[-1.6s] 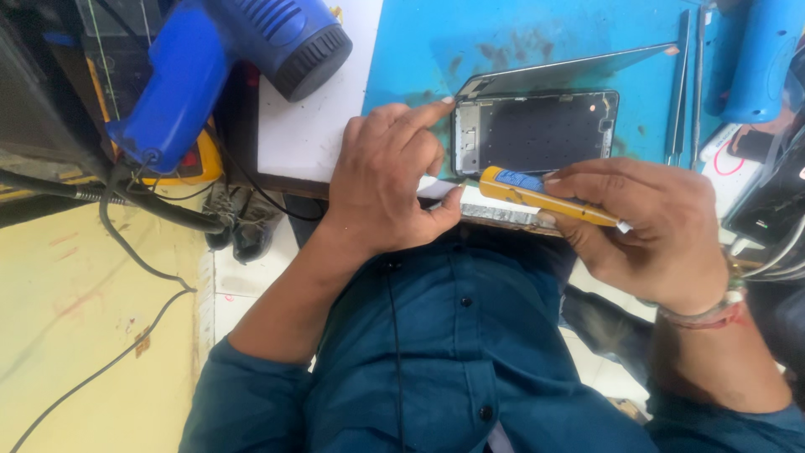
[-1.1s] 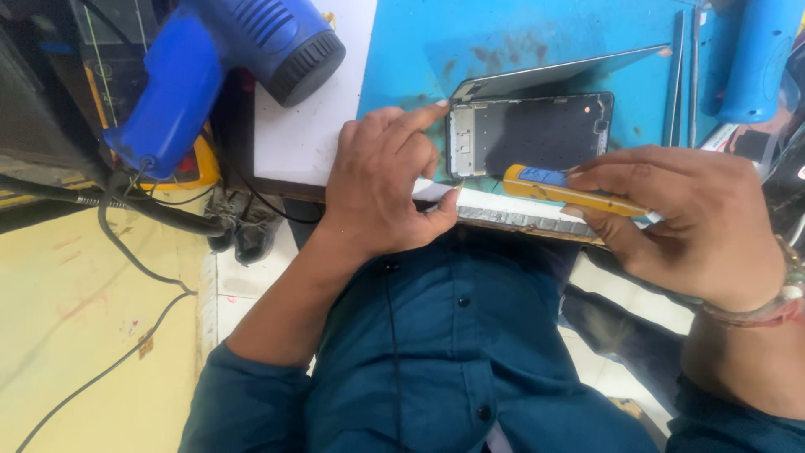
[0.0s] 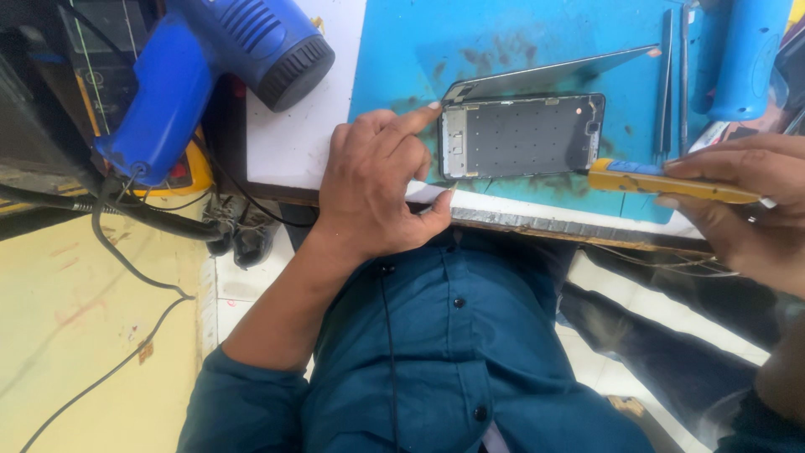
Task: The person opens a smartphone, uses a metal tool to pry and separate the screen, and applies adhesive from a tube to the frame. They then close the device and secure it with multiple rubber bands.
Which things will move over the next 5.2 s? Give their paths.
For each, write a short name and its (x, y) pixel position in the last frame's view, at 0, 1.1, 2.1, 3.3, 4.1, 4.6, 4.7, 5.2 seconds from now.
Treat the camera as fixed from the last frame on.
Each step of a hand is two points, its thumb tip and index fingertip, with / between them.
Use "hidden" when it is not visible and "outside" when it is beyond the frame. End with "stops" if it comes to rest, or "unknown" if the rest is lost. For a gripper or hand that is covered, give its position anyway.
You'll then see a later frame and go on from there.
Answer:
yellow adhesive tube: (664, 182) (549, 157) (546, 156) (589, 157) (630, 160) (652, 161) (657, 162) (663, 170)
left hand: (441, 196)/(411, 181) (425, 135)/(404, 116) (437, 136)/(416, 124) (455, 141)/(424, 131) stops
right hand: (667, 195)/(674, 176) (548, 164)/(577, 155) (541, 159)/(570, 148) (588, 159)/(614, 158) (626, 160)/(653, 164) (645, 162)/(668, 162) (651, 162)/(671, 164) (656, 170)/(675, 172)

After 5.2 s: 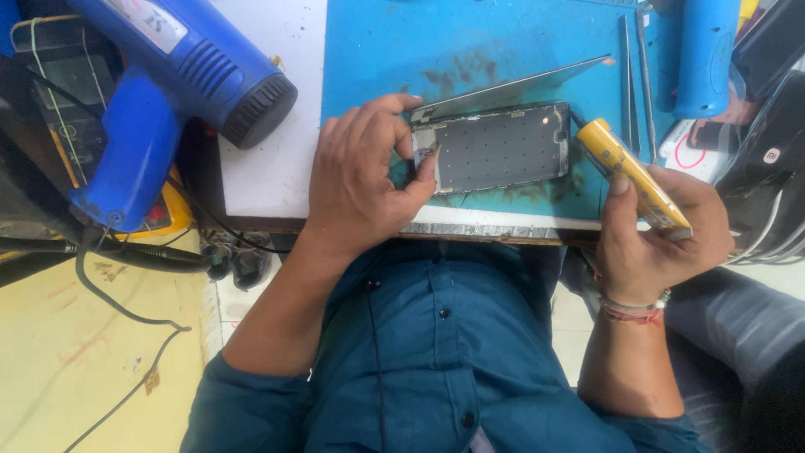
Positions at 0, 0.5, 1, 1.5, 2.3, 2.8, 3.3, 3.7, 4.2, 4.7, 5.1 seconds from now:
yellow adhesive tube: (631, 175) (629, 185) (622, 187) (616, 206) (613, 216) (617, 240) (633, 236) (630, 232) (631, 243) (629, 245) (590, 245)
left hand: (427, 162)/(397, 153) (430, 163)/(399, 152) (431, 163)/(403, 151) (430, 164)/(402, 153) (429, 166)/(401, 156) (429, 167)/(401, 156) (429, 166)/(401, 158) (429, 166)/(401, 155) (429, 166)/(401, 155) (429, 166)/(401, 155) (320, 152)/(349, 174)
right hand: (625, 176)/(644, 176) (623, 186)/(644, 189) (617, 190)/(639, 189) (612, 206)/(637, 207) (609, 218)/(630, 216) (609, 241)/(636, 238) (625, 242)/(652, 238) (621, 237)/(648, 235) (623, 248)/(650, 244) (619, 251)/(648, 249) (602, 262)/(600, 240)

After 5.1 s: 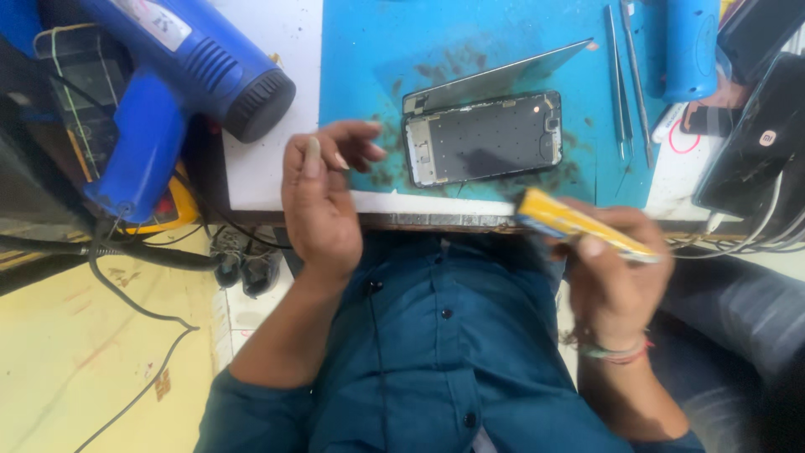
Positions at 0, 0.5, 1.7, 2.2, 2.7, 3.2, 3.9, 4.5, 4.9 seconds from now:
yellow adhesive tube: (581, 225) (470, 223) (487, 228) (485, 228) (486, 229) (477, 239) hidden hidden hidden
left hand: (310, 146)/(340, 167) (327, 172)/(371, 177) (340, 174)/(381, 195) (345, 179)/(383, 197) (347, 178)/(385, 199) (354, 184)/(389, 191) (405, 211)/(382, 170) (348, 194)/(323, 168) (346, 193)/(324, 172)
right hand: (593, 241)/(591, 220) (484, 234)/(478, 205) (499, 240)/(496, 214) (498, 240)/(496, 214) (499, 242)/(496, 213) (480, 257)/(499, 226) (751, 16)/outside (471, 141)/(458, 108) (478, 170)/(452, 127)

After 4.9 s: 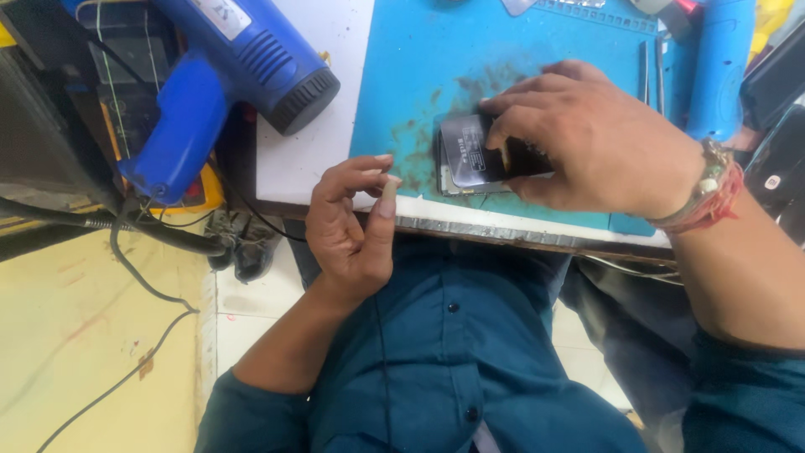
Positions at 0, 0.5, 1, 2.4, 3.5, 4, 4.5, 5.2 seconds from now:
smartphone with black printed screen: (518, 151) (508, 155) (504, 158) (530, 190) (564, 141) (547, 166) (554, 176) (575, 171)
left hand: (390, 197)/(374, 174) (428, 212)/(429, 185) (426, 219)/(432, 187) (440, 164)/(444, 138) (466, 143)/(489, 137) (449, 175)/(458, 163) (455, 184)/(471, 170) (460, 189)/(479, 174)
right hand: (521, 189)/(502, 145) (506, 196)/(478, 146) (502, 199)/(474, 150) (506, 232)/(484, 176) (632, 175)/(598, 157) (643, 181)/(622, 149) (637, 202)/(627, 163) (718, 208)/(656, 158)

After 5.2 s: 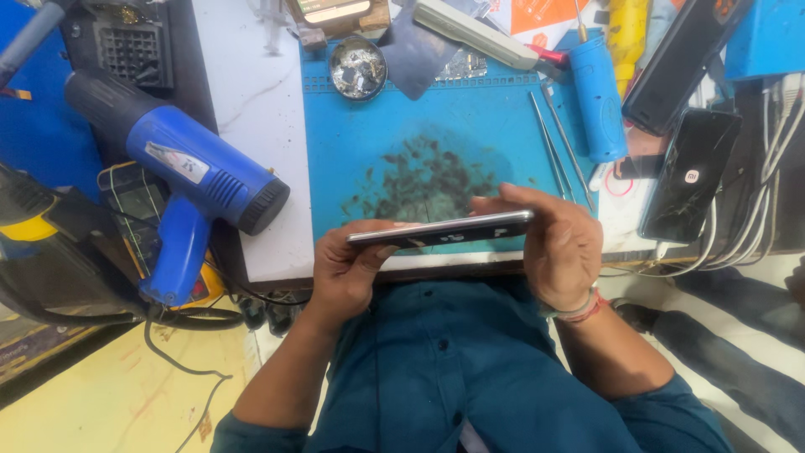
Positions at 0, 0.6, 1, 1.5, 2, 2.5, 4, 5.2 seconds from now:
smartphone with black printed screen: (440, 230) (435, 241) (435, 238) (441, 223) (443, 226) (462, 259) (456, 247) (466, 204)
left hand: (391, 245)/(402, 231) (380, 233)/(394, 223) (380, 227)/(400, 218) (382, 222)/(405, 210) (388, 230)/(397, 198) (452, 272)/(458, 244) (448, 243)/(455, 220) (463, 246)/(440, 167)
right hand: (551, 233)/(510, 200) (483, 255)/(489, 236) (475, 250)/(484, 228) (492, 240)/(488, 215) (497, 241)/(491, 214) (482, 258)/(477, 240) (480, 256)/(484, 231) (509, 199)/(507, 176)

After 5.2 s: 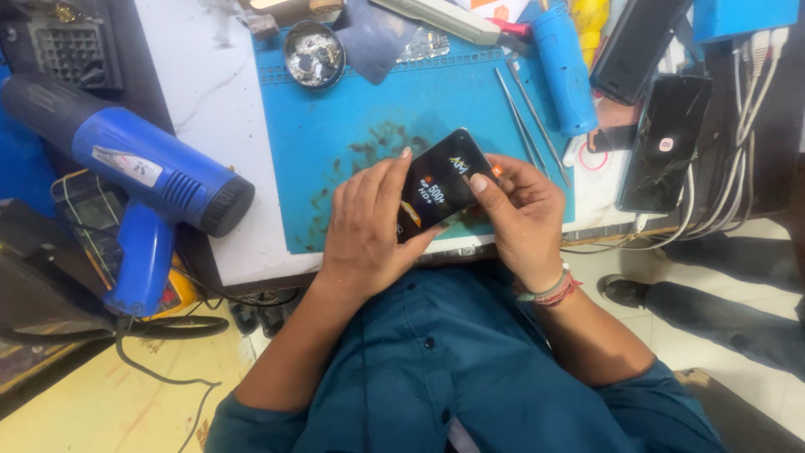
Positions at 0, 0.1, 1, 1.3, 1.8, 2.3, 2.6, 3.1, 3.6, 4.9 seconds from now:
smartphone with black printed screen: (434, 189) (431, 189) (423, 191) (422, 191) (422, 185) (421, 184) (420, 184) (421, 184) (420, 186) (406, 195)
bunch of colored rubber bands: hidden hidden hidden hidden hidden hidden hidden hidden (533, 91) (438, 72)
left hand: (436, 233)/(403, 152) (435, 235)/(403, 152) (418, 229)/(389, 163) (417, 231)/(388, 166) (418, 226)/(390, 161) (416, 226)/(387, 160) (416, 226)/(385, 160) (415, 228)/(386, 162) (416, 228)/(385, 162) (409, 227)/(376, 164)
right hand: (478, 181)/(475, 157) (477, 181)/(474, 156) (704, 80)/(690, 61) (716, 52)/outside outside unknown

